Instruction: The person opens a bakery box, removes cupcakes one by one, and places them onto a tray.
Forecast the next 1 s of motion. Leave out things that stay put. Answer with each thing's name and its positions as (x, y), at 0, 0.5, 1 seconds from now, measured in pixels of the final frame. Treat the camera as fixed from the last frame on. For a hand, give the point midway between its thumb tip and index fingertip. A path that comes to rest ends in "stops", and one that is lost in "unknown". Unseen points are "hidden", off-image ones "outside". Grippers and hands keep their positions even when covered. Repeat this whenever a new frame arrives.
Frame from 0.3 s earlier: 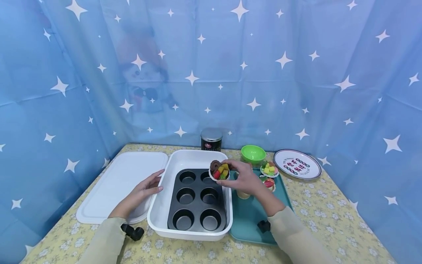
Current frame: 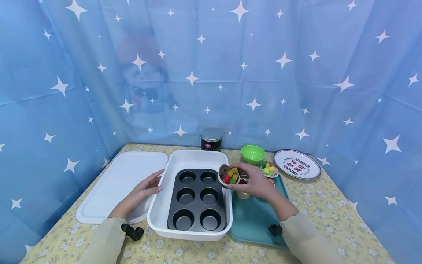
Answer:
cupcake with chocolate cookie and fruit topping: (229, 176) (243, 189) (244, 208)
right hand: (234, 178) (248, 191) (250, 208)

